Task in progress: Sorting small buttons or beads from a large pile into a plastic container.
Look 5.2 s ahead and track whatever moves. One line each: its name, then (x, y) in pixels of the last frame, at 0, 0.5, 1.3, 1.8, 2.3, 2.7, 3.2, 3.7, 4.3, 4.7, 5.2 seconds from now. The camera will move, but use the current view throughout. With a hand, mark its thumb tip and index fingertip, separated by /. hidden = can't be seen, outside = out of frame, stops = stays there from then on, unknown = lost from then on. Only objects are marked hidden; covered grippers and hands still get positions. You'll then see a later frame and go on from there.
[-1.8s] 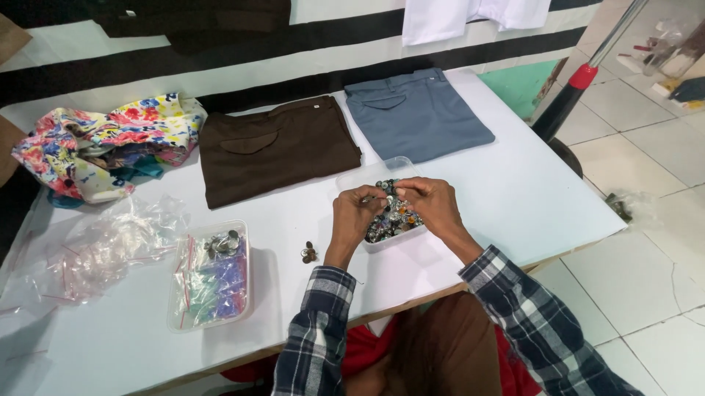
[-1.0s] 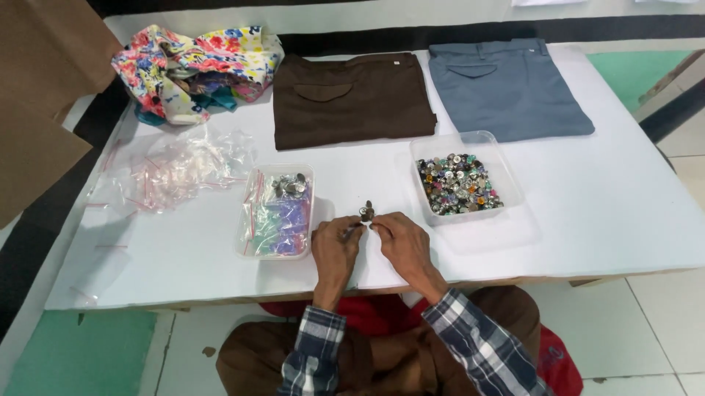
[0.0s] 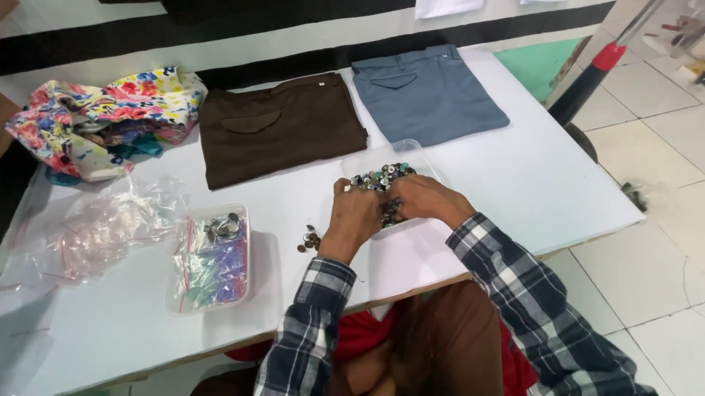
small dark button: hidden hidden hidden hidden hidden hidden hidden (380, 190) (336, 231) (307, 259) (305, 259)
small dark button: hidden hidden hidden hidden hidden hidden (387, 189) (387, 187) (343, 228) (312, 257) (314, 255)
left hand: (378, 211)/(379, 210) (379, 209)/(381, 206) (375, 206)/(381, 201) (387, 200)/(384, 188) (372, 194)/(378, 189) (372, 194)/(378, 189) (375, 190)/(381, 185) (384, 192)/(385, 189) (324, 258)/(325, 253) (305, 262)/(306, 258) (304, 267)/(294, 252)
right hand: (392, 216)/(393, 210) (401, 211)/(399, 209) (393, 195)/(397, 196) (390, 195)/(384, 199) (395, 201)/(391, 205) (396, 203)/(394, 209) (388, 192)/(383, 197) (392, 186)/(386, 191) (335, 250)/(332, 248) (314, 256)/(319, 256) (316, 255)/(320, 245)

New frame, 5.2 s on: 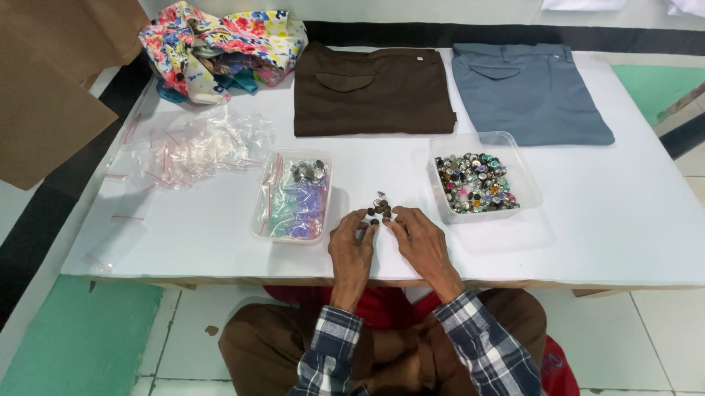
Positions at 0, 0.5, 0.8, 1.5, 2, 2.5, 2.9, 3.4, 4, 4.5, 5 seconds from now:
left hand: (374, 229)/(368, 213) (377, 222)/(372, 210) (381, 222)/(373, 208) (449, 181)/(461, 171) (448, 180)/(460, 177) (455, 187)/(455, 187) (473, 170)/(480, 168) (463, 185)/(470, 177) (466, 189)/(465, 186) (469, 185)/(471, 184) (473, 178)/(476, 173)
right hand: (389, 221)/(394, 212) (388, 220)/(391, 211) (391, 222)/(393, 207) (478, 166)/(472, 169) (476, 177)/(477, 179) (488, 193)/(493, 197) (499, 173)/(492, 170) (485, 197)/(485, 198) (496, 198)/(490, 195) (491, 195)/(486, 198) (489, 186)/(489, 193)

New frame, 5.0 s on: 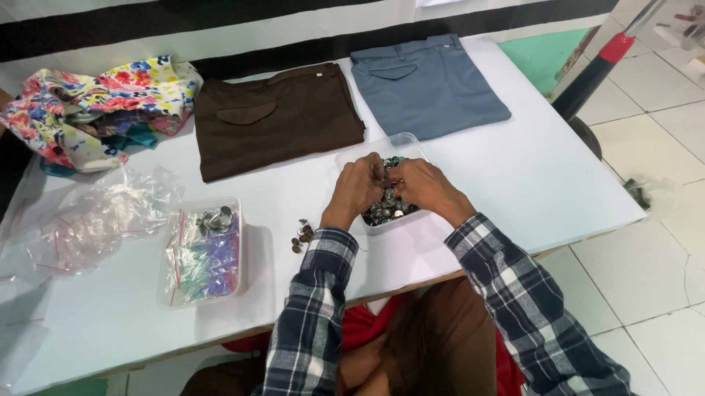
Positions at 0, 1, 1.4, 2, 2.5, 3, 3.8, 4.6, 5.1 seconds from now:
left hand: (380, 183)/(382, 177) (375, 188)/(383, 182) (376, 192)/(381, 187) (373, 185)/(384, 175) (377, 177)/(384, 169) (379, 180)/(388, 170) (377, 176)/(384, 168) (376, 164)/(383, 159) (391, 175)/(394, 166)
right hand: (398, 186)/(400, 193) (408, 183)/(400, 180) (406, 190)/(406, 189) (405, 191)/(405, 191) (399, 179)/(394, 178) (393, 181)/(389, 178) (383, 182)/(383, 170) (399, 189)/(393, 191) (395, 182)/(393, 171)

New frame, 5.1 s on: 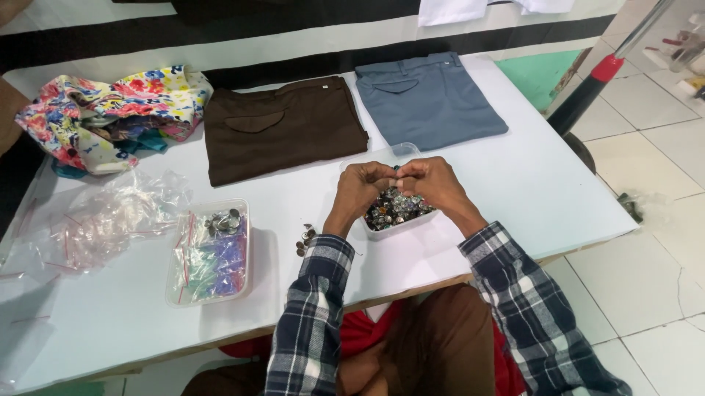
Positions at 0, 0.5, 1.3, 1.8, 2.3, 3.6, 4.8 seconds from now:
small brown button: (391, 180) (392, 177) (304, 252) (304, 250) (303, 250) hidden hidden
small brown button: (399, 180) (398, 176) (319, 248) (318, 249) (315, 248) hidden hidden
left hand: (394, 184)/(398, 175) (393, 178)/(395, 173) (303, 257)/(304, 250) (305, 257)/(301, 244) (308, 256)/(302, 243) (385, 184)/(391, 181) (384, 190)/(394, 183)
right hand: (398, 191)/(397, 180) (401, 181)/(397, 173) (326, 246)/(319, 241) (326, 250)/(322, 237) (326, 251)/(325, 236) (404, 181)/(399, 181) (408, 184)/(405, 188)

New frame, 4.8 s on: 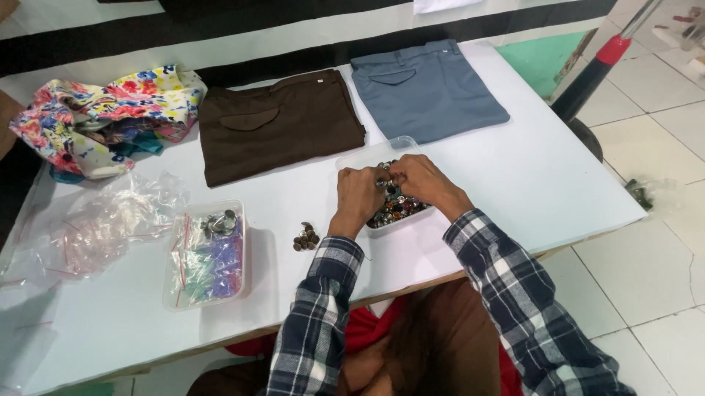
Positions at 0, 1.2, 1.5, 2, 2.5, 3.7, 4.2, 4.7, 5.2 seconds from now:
left hand: (376, 187)/(386, 179) (380, 192)/(381, 188) (379, 192)/(381, 190) (381, 198)/(378, 191) (378, 186)/(381, 184) (374, 192)/(376, 177) (375, 188)/(381, 179) (381, 183)/(381, 176) (378, 187)/(377, 184)
right hand: (400, 180)/(397, 184) (402, 182)/(395, 188) (399, 193)/(404, 198) (402, 192)/(407, 201) (396, 183)/(385, 180) (394, 172)/(391, 172) (402, 173)/(393, 176) (397, 179)/(389, 179) (395, 175)/(387, 177)

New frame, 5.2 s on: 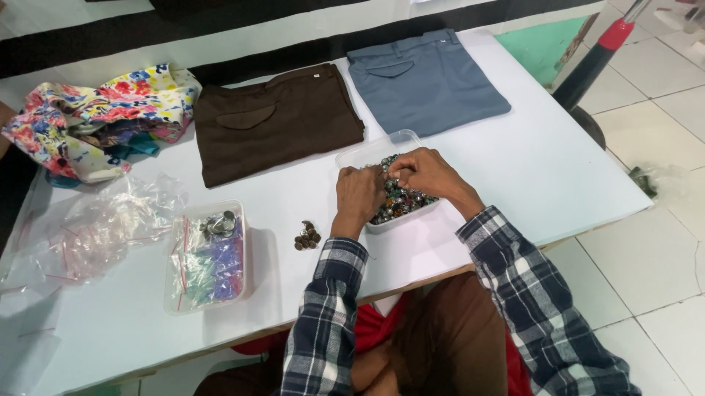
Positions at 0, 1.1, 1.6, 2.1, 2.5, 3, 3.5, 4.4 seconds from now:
small bronze button: hidden hidden hidden (369, 162) (298, 262) (300, 256) (299, 249) hidden
small bronze button: hidden hidden hidden (375, 160) (315, 261) (309, 252) (310, 247) hidden
left hand: (380, 186)/(378, 183) (379, 170)/(384, 162) (377, 169)/(384, 163) (368, 169)/(369, 161) (298, 266)/(297, 261) (302, 266)/(289, 250) (303, 256)/(291, 238) (360, 198)/(363, 176)
right hand: (397, 174)/(389, 176) (400, 167)/(394, 167) (394, 171)/(399, 177) (381, 159)/(376, 155) (316, 261)/(315, 258) (316, 255)/(315, 226) (314, 251)/(309, 224) (377, 196)/(380, 199)

